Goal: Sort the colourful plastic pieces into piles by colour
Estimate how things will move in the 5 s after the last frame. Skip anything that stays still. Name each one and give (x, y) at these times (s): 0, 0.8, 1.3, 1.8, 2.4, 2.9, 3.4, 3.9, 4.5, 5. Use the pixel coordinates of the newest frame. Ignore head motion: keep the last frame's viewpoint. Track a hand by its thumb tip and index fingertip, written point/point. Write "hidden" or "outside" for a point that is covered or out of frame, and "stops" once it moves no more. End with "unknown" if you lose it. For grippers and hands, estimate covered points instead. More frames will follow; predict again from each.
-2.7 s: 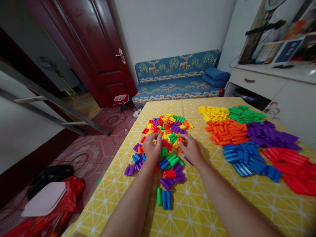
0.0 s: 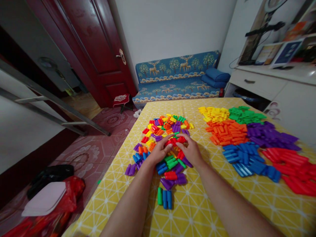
bunch of red plastic pieces: (176, 141) (204, 137) outside (315, 159) (297, 155) hidden hidden hidden hidden hidden
left hand: (173, 144)/(175, 137) (171, 144)/(174, 139) (171, 144)/(174, 139) (171, 144)/(174, 139) (172, 144)/(173, 136) (162, 135)/(168, 132) (194, 127)/(189, 119) (189, 128)/(186, 123) (182, 127)/(179, 125) (180, 122)/(179, 119)
right hand: (177, 142)/(177, 135) (199, 134)/(202, 129) outside unknown

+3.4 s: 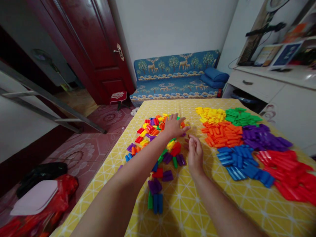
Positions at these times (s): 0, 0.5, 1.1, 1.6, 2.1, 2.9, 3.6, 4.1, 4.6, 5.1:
green plastic piece: hidden hidden hidden hidden hidden hidden (176, 136) (178, 137) (180, 137) (215, 126)
left hand: (190, 128)/(185, 119) (185, 129)/(182, 123) (177, 128)/(175, 125) (176, 122)/(175, 119) (189, 135)/(189, 134) (139, 143)/(138, 135) (170, 140)/(176, 132) (172, 144)/(177, 138) (174, 148)/(175, 141) (172, 148)/(175, 141)
right hand: (192, 139)/(190, 135) (194, 137)/(192, 134) (197, 138)/(195, 134) (194, 138)/(193, 134) (198, 138)/(195, 134) (182, 140)/(181, 134) (176, 143)/(174, 136) (178, 142)/(175, 135) (186, 139)/(182, 134) (214, 126)/(217, 123)

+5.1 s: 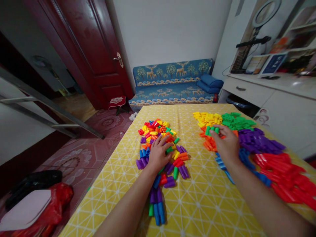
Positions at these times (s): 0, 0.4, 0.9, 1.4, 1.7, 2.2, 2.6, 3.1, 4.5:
green plastic piece: (212, 131) (235, 129) (265, 126) hidden hidden hidden hidden hidden hidden
green plastic piece: (169, 150) (169, 150) (169, 150) (170, 148) (172, 149) (212, 126) hidden hidden hidden
left hand: (172, 153)/(174, 145) (172, 153)/(174, 146) (171, 153)/(175, 145) (167, 154)/(172, 145) (170, 152)/(173, 147) (170, 153)/(172, 148) (170, 152)/(173, 148) (163, 149)/(169, 146) (166, 152)/(169, 144)

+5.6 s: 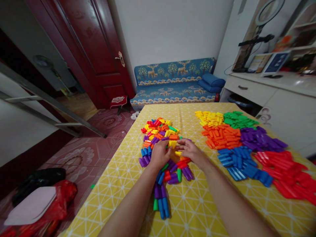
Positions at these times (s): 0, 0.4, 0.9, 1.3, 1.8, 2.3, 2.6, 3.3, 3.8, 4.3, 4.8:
bunch of yellow plastic pieces: (173, 145) (175, 146) (175, 144) (213, 120) (213, 115) hidden hidden hidden hidden hidden hidden
bunch of green plastic tube pieces: hidden hidden hidden hidden hidden hidden hidden (180, 147) (181, 145) (181, 144) (168, 155)
left hand: (170, 148)/(172, 145) (170, 147)/(172, 146) (170, 146)/(174, 142) (171, 147)/(174, 141) (170, 147)/(174, 142) (169, 146)/(164, 132) (171, 146)/(164, 131) (167, 142)/(167, 136) (165, 142)/(166, 135) (165, 140)/(166, 136) (159, 139)/(163, 135)
right hand: (180, 152)/(178, 143) (181, 154)/(178, 150) (176, 148)/(176, 145) (209, 116)/(213, 117) (209, 116)/(212, 111) (166, 135)/(167, 130) (166, 136)/(165, 134) (174, 146)/(178, 133) (177, 144)/(175, 134) (179, 144)/(174, 135) (168, 157)/(160, 153)

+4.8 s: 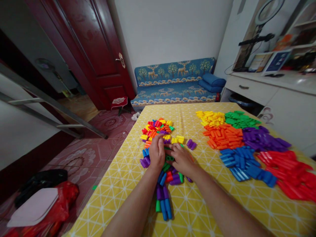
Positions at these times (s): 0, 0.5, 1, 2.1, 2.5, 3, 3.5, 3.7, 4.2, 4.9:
bunch of green plastic tube pieces: (170, 155) (177, 143) (177, 140) (175, 142) (176, 144) (177, 144) (177, 143) (178, 142) (175, 141) (253, 116)
left hand: (161, 139)/(164, 136) (170, 143)/(171, 138) (168, 143)/(166, 137) (175, 147)/(172, 140) (175, 148)/(173, 141) (174, 148)/(173, 140) (174, 148)/(173, 137) (174, 147)/(172, 137) (174, 146)/(172, 137) (173, 143)/(172, 137)
right hand: (170, 158)/(161, 153) (178, 142)/(175, 140) (180, 140)/(180, 140) (174, 147)/(177, 141) (176, 147)/(177, 141) (179, 146)/(178, 140) (179, 146)/(178, 140) (178, 146)/(179, 140) (177, 146)/(178, 136) (249, 115)/(258, 118)

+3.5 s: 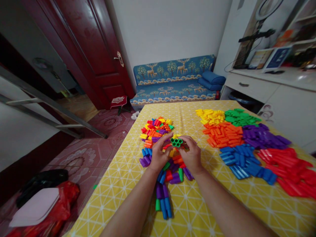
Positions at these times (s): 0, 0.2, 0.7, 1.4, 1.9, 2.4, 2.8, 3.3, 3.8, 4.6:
bunch of green plastic tube pieces: (177, 142) (177, 141) (175, 140) (253, 114) (235, 116) hidden hidden hidden hidden hidden
blue double-tube plastic piece: (166, 208) (166, 208) (166, 208) (166, 208) (166, 208) (164, 212) (171, 150) (171, 154) stops
green single-tube plastic piece: (158, 204) (158, 204) (158, 204) (158, 204) (158, 204) (157, 208) (164, 156) hidden hidden hidden
left hand: (174, 146)/(172, 136) (174, 146)/(171, 135) (174, 144)/(171, 136) (172, 142)/(172, 136) (165, 139)/(168, 134) (157, 136)/(167, 134) (168, 139)/(174, 137) (170, 126)/(169, 118) (172, 128)/(172, 125) (156, 123)/(153, 120)
right hand: (179, 145)/(178, 139) (178, 144)/(178, 138) (177, 144)/(177, 135) (249, 113)/(259, 115) (226, 116)/(230, 116) outside/(152, 219) (169, 158)/(167, 153) (189, 139)/(189, 136) (190, 138)/(189, 137) (190, 138)/(187, 138)

